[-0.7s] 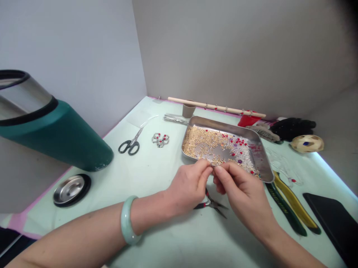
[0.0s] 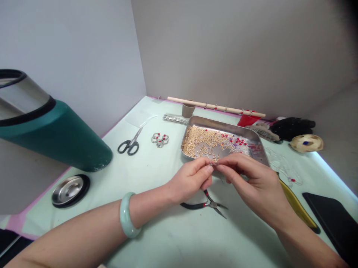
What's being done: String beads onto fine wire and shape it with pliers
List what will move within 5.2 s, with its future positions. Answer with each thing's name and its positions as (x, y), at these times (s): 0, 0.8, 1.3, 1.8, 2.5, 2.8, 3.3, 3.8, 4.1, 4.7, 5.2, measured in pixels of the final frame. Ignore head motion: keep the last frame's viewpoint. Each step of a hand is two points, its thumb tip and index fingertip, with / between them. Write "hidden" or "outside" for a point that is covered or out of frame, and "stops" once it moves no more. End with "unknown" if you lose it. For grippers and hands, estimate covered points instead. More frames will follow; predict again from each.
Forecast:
fine silver wire piece: (214, 164) (218, 168) (223, 174) (216, 164) (222, 172) (220, 170) (223, 174) (229, 184) (227, 178) (223, 170) (220, 175)
left hand: (215, 166)/(215, 174) (216, 164)/(215, 173) (221, 170)/(220, 185) (215, 164)/(215, 174) (221, 176)/(224, 187) (220, 175)/(222, 185) (224, 180)/(232, 193) (231, 189)/(232, 199) (227, 182)/(228, 190) (225, 177)/(226, 187) (223, 180)/(221, 190)
right hand: (222, 168)/(218, 168) (221, 170)/(217, 175) (224, 171)/(214, 174) (222, 168)/(215, 164) (229, 170)/(227, 176) (226, 169)/(225, 176) (226, 173)/(219, 172) (226, 171)/(228, 182) (225, 166)/(228, 177) (229, 166)/(221, 159) (228, 176)/(215, 169)

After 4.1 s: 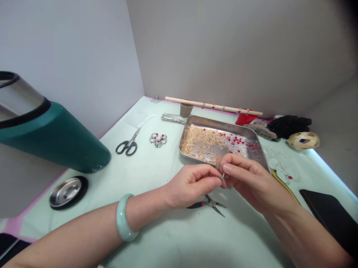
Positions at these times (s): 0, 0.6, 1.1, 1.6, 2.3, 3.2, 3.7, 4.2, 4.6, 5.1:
fine silver wire piece: (224, 176) (220, 169) (217, 174) (218, 175) (213, 164) (212, 169) (215, 165) (216, 170) stops
left hand: (224, 181)/(225, 188) (222, 176)/(223, 186) (220, 179)/(218, 189) (221, 178)/(218, 183) (212, 168)/(209, 175) (212, 172)/(210, 179) (213, 169)/(212, 175) (218, 172)/(219, 180) (217, 174)/(217, 181) (217, 178)/(217, 186)
right hand: (222, 165)/(225, 176) (226, 164)/(218, 158) (225, 174)/(212, 168) (224, 172)/(218, 172) (220, 165)/(214, 164) (217, 170)/(226, 183) (223, 166)/(222, 172) (220, 165)/(222, 176) (220, 167)/(226, 180) (214, 167)/(226, 183)

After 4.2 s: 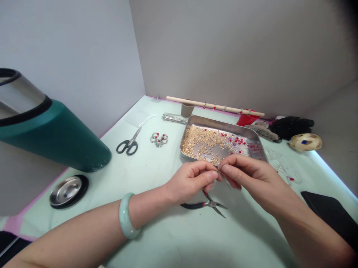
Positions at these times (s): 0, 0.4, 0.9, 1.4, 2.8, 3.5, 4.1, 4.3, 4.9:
fine silver wire piece: (218, 170) (218, 171) (216, 171) (222, 172) (218, 167) (217, 170) (217, 168) (215, 164) (218, 172)
left hand: (220, 173)/(220, 181) (219, 175)/(219, 182) (219, 179)/(218, 187) (219, 170)/(220, 180) (218, 171)/(218, 176) (220, 172)/(218, 173) (218, 171)/(215, 176) (218, 168)/(216, 174) (221, 175)/(216, 178)
right hand: (222, 165)/(224, 177) (222, 167)/(228, 181) (216, 168)/(228, 184) (226, 168)/(217, 164) (225, 168)/(217, 167) (226, 173)/(218, 171) (223, 164)/(218, 169) (231, 165)/(221, 161) (226, 170)/(216, 169)

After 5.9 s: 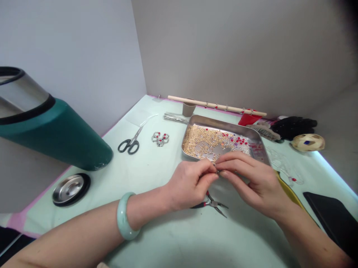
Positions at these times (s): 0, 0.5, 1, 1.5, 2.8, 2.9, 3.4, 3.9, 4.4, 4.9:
fine silver wire piece: (216, 170) (223, 170) (221, 171) (212, 159) (205, 158) (207, 155) (212, 157) (209, 159) (205, 157) (208, 159)
black and red needle-nose pliers: (210, 203) (210, 203) (210, 203) (210, 203) (232, 184) (235, 180) (258, 174) (237, 185) (227, 171) (222, 177)
left hand: (215, 176)/(214, 180) (222, 176)/(223, 179) (224, 177)/(228, 186) (212, 160)/(214, 165) (209, 157)/(210, 163) (209, 156)/(210, 162) (213, 161)/(217, 166) (209, 160)/(213, 168) (205, 158)/(209, 165) (209, 160)/(211, 168)
right hand: (225, 171)/(216, 170) (224, 166)/(218, 167) (224, 171)/(222, 173) (221, 175)/(220, 180) (211, 178)/(207, 163) (218, 174)/(211, 156) (240, 168)/(238, 186) (233, 175)/(222, 193) (220, 176)/(217, 178) (217, 182)/(214, 176)

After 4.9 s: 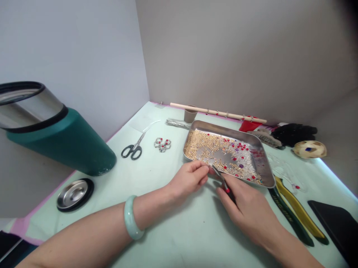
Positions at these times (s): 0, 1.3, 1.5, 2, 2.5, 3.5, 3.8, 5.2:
fine silver wire piece: (210, 165) (212, 167) (211, 166) (209, 168) (211, 167) (210, 169) (212, 169) (218, 176)
black and red needle-nose pliers: (224, 184) (227, 184) (223, 184) (222, 185) (223, 187) (227, 187) (234, 188) (239, 187)
left hand: (211, 167)/(213, 175) (210, 168)/(213, 173) (210, 170)/(212, 175) (210, 172)/(212, 177) (211, 172)/(212, 175) (209, 172)/(213, 175) (211, 171)/(214, 176) (215, 179)/(218, 183)
right hand: (219, 189)/(216, 183) (222, 189)/(220, 182) (222, 189)/(221, 182) (222, 188)/(222, 180) (218, 192)/(214, 195) (222, 192)/(222, 187) (230, 193)/(229, 197) (233, 190)/(233, 194)

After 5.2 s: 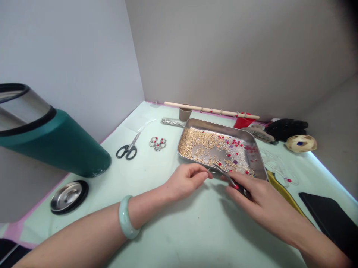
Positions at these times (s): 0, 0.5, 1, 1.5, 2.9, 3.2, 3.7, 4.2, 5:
fine silver wire piece: (211, 172) (211, 170) (211, 172) (213, 172) (209, 166) (208, 166) (209, 157) (212, 161) (209, 170)
black and red needle-nose pliers: (232, 182) (231, 183) (230, 184) (231, 178) (224, 182) (222, 183) (223, 181) (224, 183) (223, 187)
left hand: (208, 175)/(211, 179) (209, 176)/(210, 178) (207, 178)/(210, 182) (211, 175)/(213, 179) (209, 169)/(210, 173) (208, 169)/(209, 173) (206, 166)/(210, 172) (204, 163)/(204, 174) (208, 175)/(208, 187)
right hand: (226, 185)/(226, 189) (225, 185)/(224, 194) (223, 186)/(228, 200) (226, 184)/(223, 188) (219, 187)/(215, 186) (215, 187)/(212, 194) (216, 185)/(213, 191) (216, 185)/(213, 188) (217, 192)/(218, 198)

